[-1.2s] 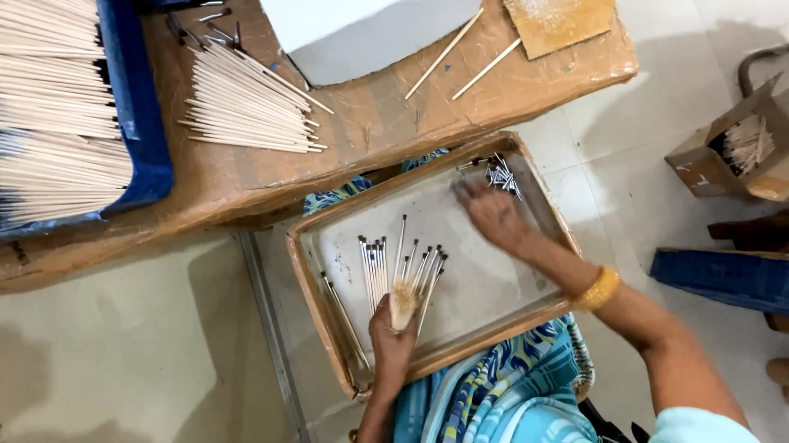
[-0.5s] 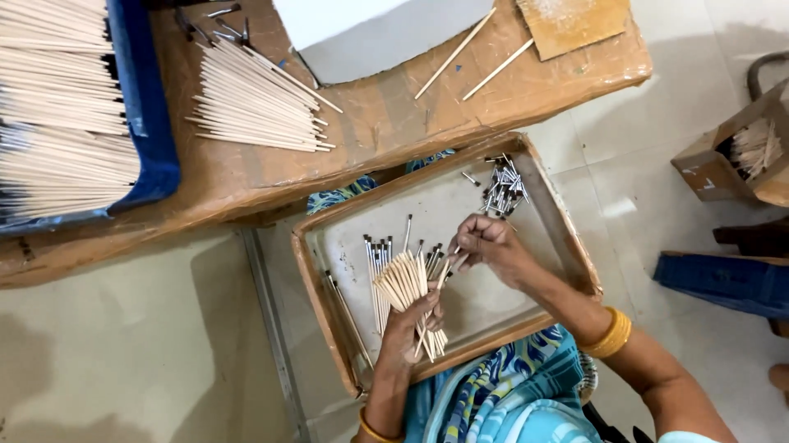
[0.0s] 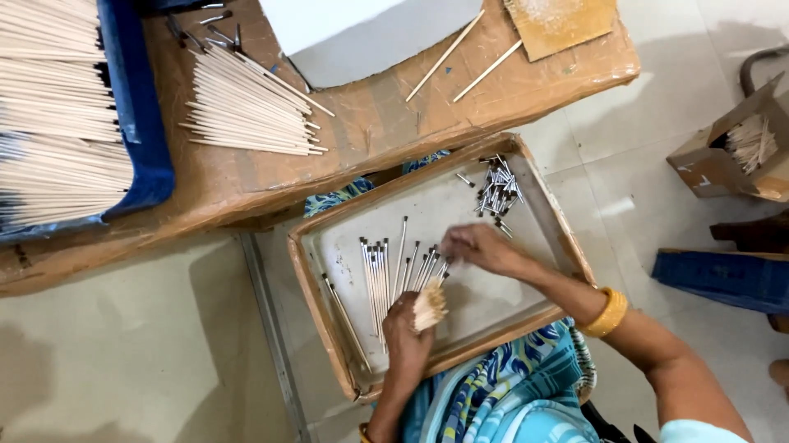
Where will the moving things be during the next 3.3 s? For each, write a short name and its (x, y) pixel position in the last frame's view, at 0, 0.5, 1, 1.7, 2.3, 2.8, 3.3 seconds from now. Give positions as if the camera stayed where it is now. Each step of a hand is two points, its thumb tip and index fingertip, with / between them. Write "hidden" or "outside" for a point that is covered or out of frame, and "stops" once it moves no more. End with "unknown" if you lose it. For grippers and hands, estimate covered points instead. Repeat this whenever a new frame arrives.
bundle of wooden sticks: (428, 308) (396, 302) (411, 299) (411, 303) (404, 289) (404, 292) (411, 294)
thin wooden paintbrush with metal tip: hidden hidden (441, 287) (428, 297) hidden hidden hidden
thin wooden paintbrush with metal tip: hidden hidden hidden hidden (421, 315) (424, 312) (439, 292)
left hand: (431, 310)/(428, 294) (417, 301)/(419, 300) (438, 304)/(439, 298) (409, 320)/(395, 297) (428, 289)/(428, 280) (429, 294)/(426, 279) (437, 295)/(438, 286)
right hand: (443, 249)/(444, 253) (453, 205)/(456, 197) (461, 244)/(457, 251) (494, 177)/(489, 164) (485, 191)/(482, 184) (474, 207)/(465, 196) (457, 253)/(458, 257)

